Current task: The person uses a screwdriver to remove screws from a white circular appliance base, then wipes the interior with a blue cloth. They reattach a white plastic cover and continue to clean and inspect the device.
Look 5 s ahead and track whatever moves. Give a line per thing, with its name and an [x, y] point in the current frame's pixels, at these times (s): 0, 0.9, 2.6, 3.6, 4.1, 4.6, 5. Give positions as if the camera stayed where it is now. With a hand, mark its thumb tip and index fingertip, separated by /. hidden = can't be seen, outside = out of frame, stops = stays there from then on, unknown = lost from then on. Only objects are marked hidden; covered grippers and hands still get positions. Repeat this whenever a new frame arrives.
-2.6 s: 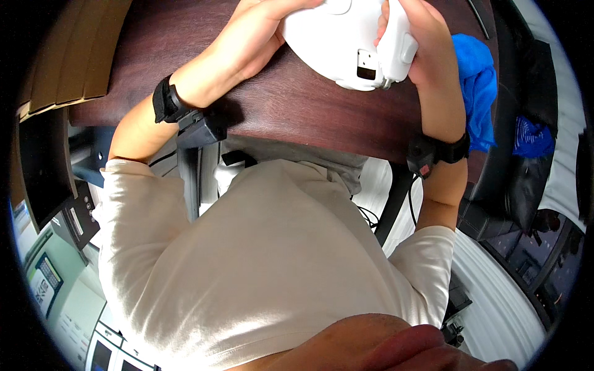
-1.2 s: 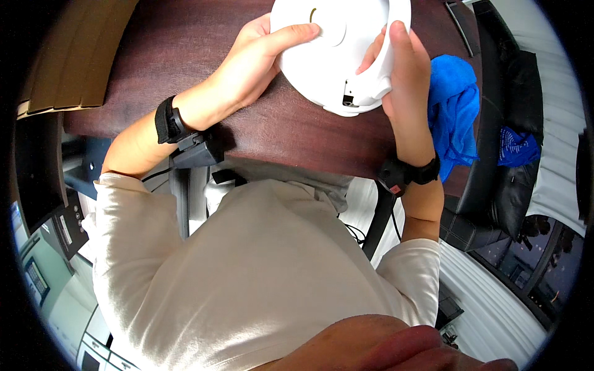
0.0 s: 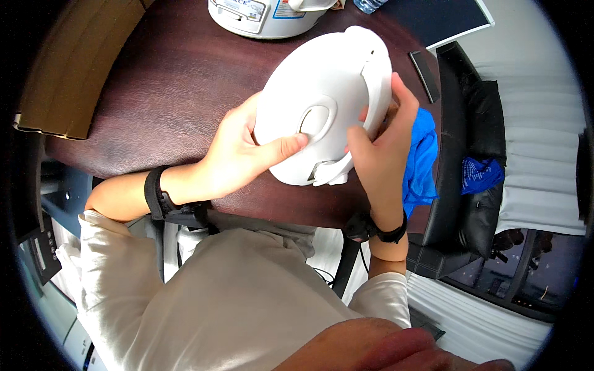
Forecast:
white round appliance lid: [317, 102] [336, 117] [316, 109] [307, 129] [312, 131] [306, 126] [309, 118]
white plastic lid handle: [375, 107] [394, 137] [390, 106] [358, 122] [361, 123] [344, 140] [355, 106]
left hand: [305, 141]/[303, 100] [300, 187]/[305, 136] [301, 153]/[301, 99] [308, 101]/[306, 79] [294, 114]/[301, 98] [297, 111]/[301, 89] [303, 121]/[305, 87]
right hand: [354, 126]/[394, 79] [357, 156]/[416, 119] [367, 112]/[406, 87] [354, 71]/[359, 53] [357, 65]/[364, 54] [347, 73]/[362, 65] [346, 88]/[368, 72]

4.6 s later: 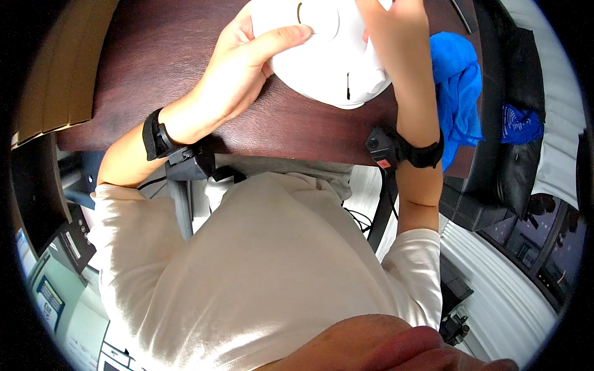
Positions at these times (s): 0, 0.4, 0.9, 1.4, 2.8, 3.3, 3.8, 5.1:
white round appliance lid: [323, 45] [325, 36] [331, 24] outside [367, 53] [367, 41] [376, 35] outside
white plastic lid handle: [373, 60] [381, 23] [396, 21] [425, 27] hidden hidden hidden outside
left hand: [306, 25]/[309, 5] [314, 34]/[313, 0] [319, 53]/[313, 11] [318, 84]/[314, 25] [316, 87]/[349, 76] [321, 90]/[354, 52] [281, 20]/outside outside/[246, 16]
right hand: outside [367, 2]/outside [378, 26]/[407, 4] [441, 30]/[449, 16] [446, 79]/[423, 60] [453, 92]/[438, 61] [490, 70]/[456, 28] outside/[372, 0]

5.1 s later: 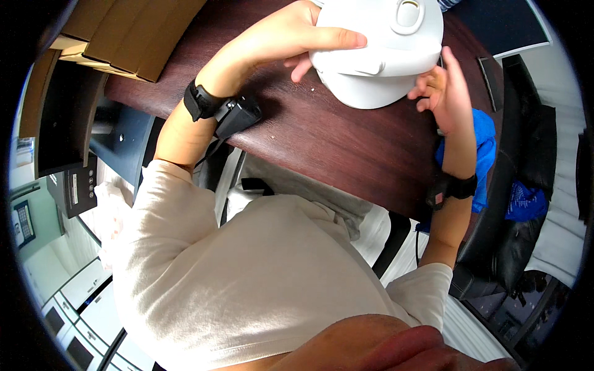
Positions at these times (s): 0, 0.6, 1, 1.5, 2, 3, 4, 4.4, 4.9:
white round appliance lid: [373, 42] [377, 56] [376, 60] [370, 69] [367, 74] [367, 76] [385, 53] [418, 47] [423, 56]
white plastic lid handle: [404, 61] [401, 70] [398, 67] [390, 68] [399, 68] [381, 72] [386, 60] [424, 89] [422, 99]
left hand: [364, 42]/[337, 60] [373, 48]/[355, 73] [373, 47]/[358, 71] [371, 29]/[374, 33] [357, 14]/[372, 24] [348, 14]/[366, 22] [342, 35]/[351, 10] [335, 57]/[333, 12] [349, 78]/[341, 4]
right hand: [448, 49]/[424, 74] [429, 56]/[400, 66] [427, 53]/[433, 70] [407, 38]/[401, 57] [416, 41]/[418, 59] [397, 44]/[402, 72] [431, 55]/[449, 48] [496, 102]/[474, 73] [481, 112]/[478, 89]

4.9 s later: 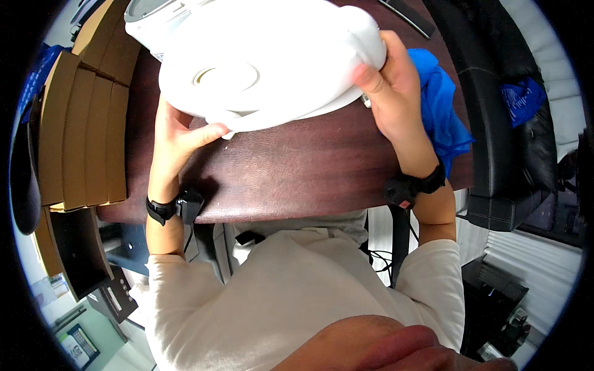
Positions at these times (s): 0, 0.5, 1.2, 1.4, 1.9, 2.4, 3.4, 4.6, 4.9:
white round appliance lid: [269, 63] [282, 64] [291, 49] [289, 102] [279, 146] [297, 172] [242, 119] [207, 110] [210, 116]
white plastic lid handle: [297, 102] [316, 79] [308, 89] [292, 155] hidden hidden [235, 98] [223, 115] [214, 111]
left hand: [228, 130]/[194, 69] [211, 124]/[195, 59] [218, 116]/[207, 87] [207, 138]/[200, 126] [175, 190]/[170, 184] [178, 202]/[166, 198] [156, 132]/[171, 109] [183, 151]/[168, 125] [163, 129]/[170, 111]
right hand: [356, 69]/[354, 42] [397, 31]/[369, 22] [379, 49]/[375, 27] [366, 67]/[369, 54] [370, 103]/[394, 77] [385, 117]/[412, 92] [331, 87]/[332, 107] [303, 106]/[306, 70] [242, 127]/[219, 85]

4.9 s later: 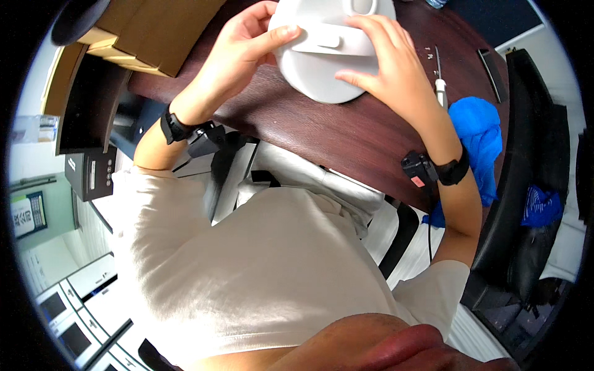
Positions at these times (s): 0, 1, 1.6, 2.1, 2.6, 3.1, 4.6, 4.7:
white round appliance lid: [332, 42] [266, 69] [299, 81] [315, 65] [321, 49] stops
white plastic lid handle: [339, 40] [307, 15] [342, 48] [399, 74] [410, 84] [372, 80] [370, 99] [370, 98]
blue cloth: [475, 144] [475, 144] [475, 144] [475, 144] [475, 144] [464, 137] [402, 131] [400, 131]
left hand: [290, 23]/[295, 17] [237, 10]/[274, 20] [292, 22]/[305, 29] [285, 24]/[293, 32] [354, 48]/[346, 26] [396, 50]/[401, 43] [402, 60]/[404, 91] [402, 61]/[403, 92]
right hand: [348, 68]/[357, 24] [298, 33]/[322, 7] [331, 40]/[355, 44] [408, 40]/[382, 45] [425, 59]/[388, 68] [486, 94]/[509, 110] [425, 96]/[440, 73] [421, 96]/[436, 73]

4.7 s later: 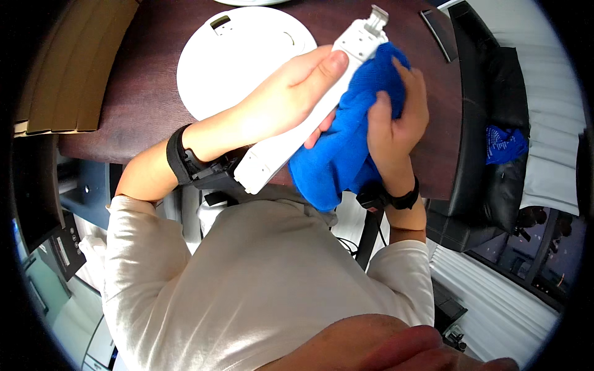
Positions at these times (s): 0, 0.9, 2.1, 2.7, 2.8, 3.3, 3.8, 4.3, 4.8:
white plastic lid handle: [311, 108] [297, 98] [302, 87] [278, 78] [272, 83] [275, 77] [278, 70] [272, 78] [269, 71]
blue cloth: [351, 130] [330, 133] [322, 153] [320, 153] [320, 153] [311, 154] stops
left hand: [344, 56]/[349, 89] [329, 28]/[340, 49] [345, 40]/[358, 40] outside outside [341, 22]/[329, 8] outside outside/[263, 4] outside
right hand: [371, 89]/[387, 60] [335, 95]/[345, 59] [336, 110]/[338, 81] [324, 142]/[333, 110] [305, 144]/[307, 118] [293, 140]/[286, 111] [331, 136]/[334, 108] [320, 138]/[317, 112] [332, 118]/[332, 93]

